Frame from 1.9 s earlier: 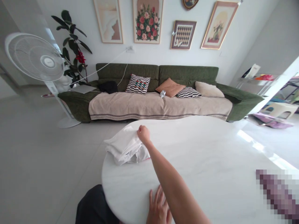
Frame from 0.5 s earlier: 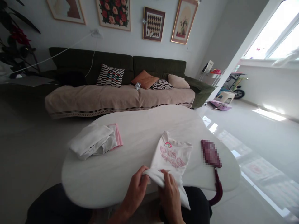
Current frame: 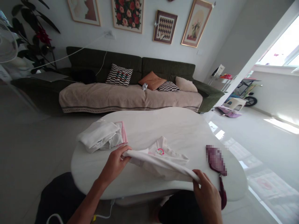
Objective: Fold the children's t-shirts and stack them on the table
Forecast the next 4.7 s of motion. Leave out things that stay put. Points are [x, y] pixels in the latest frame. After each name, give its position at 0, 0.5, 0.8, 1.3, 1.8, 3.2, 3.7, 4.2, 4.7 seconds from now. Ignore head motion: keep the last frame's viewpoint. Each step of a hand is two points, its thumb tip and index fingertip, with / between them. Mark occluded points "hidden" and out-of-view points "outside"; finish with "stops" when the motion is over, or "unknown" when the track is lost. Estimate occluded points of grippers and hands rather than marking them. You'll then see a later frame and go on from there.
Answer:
white child's t-shirt with pink print: [160, 161] [161, 149] [165, 141] [168, 151] [167, 150] [201, 156] [166, 135] [163, 141] [161, 154]
left hand: [132, 156]/[133, 154] [118, 128]/[122, 126] [124, 113]/[125, 113] [124, 131]/[124, 133] [125, 125]/[124, 121] [97, 108]/[99, 106] [130, 94]/[130, 90] [130, 148]/[132, 145] [126, 180]/[129, 175]
right hand: [194, 180]/[190, 173] [215, 159]/[215, 149] [218, 136]/[215, 132] [221, 128]/[224, 126] [230, 132]/[223, 126] unknown

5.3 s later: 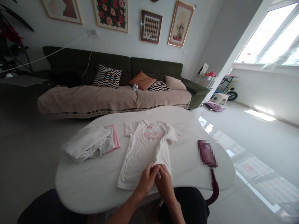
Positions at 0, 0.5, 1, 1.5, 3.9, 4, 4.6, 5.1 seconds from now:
white child's t-shirt with pink print: [149, 151] [148, 151] [149, 151] [151, 149] [157, 109] [157, 106] [155, 153] [155, 152]
left hand: [158, 169]/[159, 168] [153, 163]/[151, 169] [151, 154]/[146, 154] [150, 127]/[146, 130] [108, 82]/[105, 83] [106, 91]/[105, 93] [121, 179]/[121, 175] [127, 176]/[129, 167]
right hand: [160, 171]/[157, 168] [160, 179]/[163, 169] [165, 174]/[163, 170] [163, 166]/[161, 166] [225, 92]/[224, 86] [230, 104]/[232, 97] [199, 180]/[197, 176] [149, 166]/[149, 156]

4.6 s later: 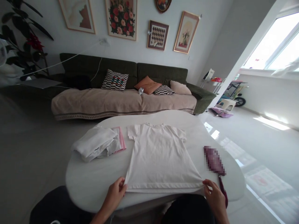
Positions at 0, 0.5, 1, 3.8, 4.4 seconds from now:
left hand: [128, 179]/[128, 176] [134, 176]/[136, 168] [139, 175]/[141, 163] unknown
right hand: [206, 186]/[204, 183] [154, 169]/[154, 158] [154, 162]/[153, 155] [179, 135]/[181, 137] [191, 167]/[193, 168]

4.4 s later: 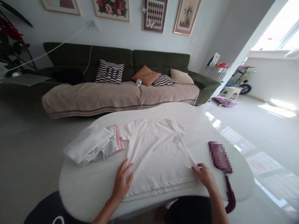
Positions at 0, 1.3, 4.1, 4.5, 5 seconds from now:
white child's t-shirt with pink print: [156, 156] [157, 164] [165, 159] stops
left hand: [131, 174]/[133, 165] [126, 193]/[123, 197] [151, 124]/[150, 122] [147, 161]/[148, 152] [146, 172]/[148, 159]
right hand: [194, 167]/[196, 167] [161, 186]/[161, 173] unknown

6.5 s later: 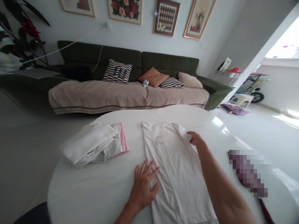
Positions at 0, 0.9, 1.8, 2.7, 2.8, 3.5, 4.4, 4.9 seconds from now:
white child's t-shirt with pink print: [174, 165] [169, 170] [169, 172] [164, 164] [164, 164] [166, 163] stops
left hand: [157, 185]/[161, 168] [157, 185]/[161, 169] [157, 185]/[161, 170] [160, 123]/[159, 124] [163, 124]/[162, 124] [161, 133]/[158, 125] unknown
right hand: [188, 128]/[188, 129] [167, 143]/[166, 134] outside/[189, 218] [179, 182]/[178, 166] [179, 182]/[178, 166] [179, 127]/[174, 125] [171, 124]/[168, 123] [171, 124]/[168, 122]

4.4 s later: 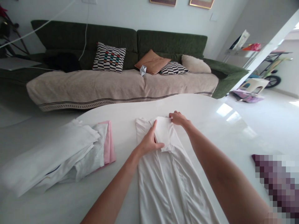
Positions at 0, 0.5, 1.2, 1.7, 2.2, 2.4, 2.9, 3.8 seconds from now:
white child's t-shirt with pink print: [168, 167] [168, 168] [168, 176] [168, 176] [166, 173] [167, 174] [165, 202] [159, 195]
right hand: [173, 120]/[169, 118] [174, 120]/[170, 117] [166, 135]/[166, 125] outside outside outside unknown

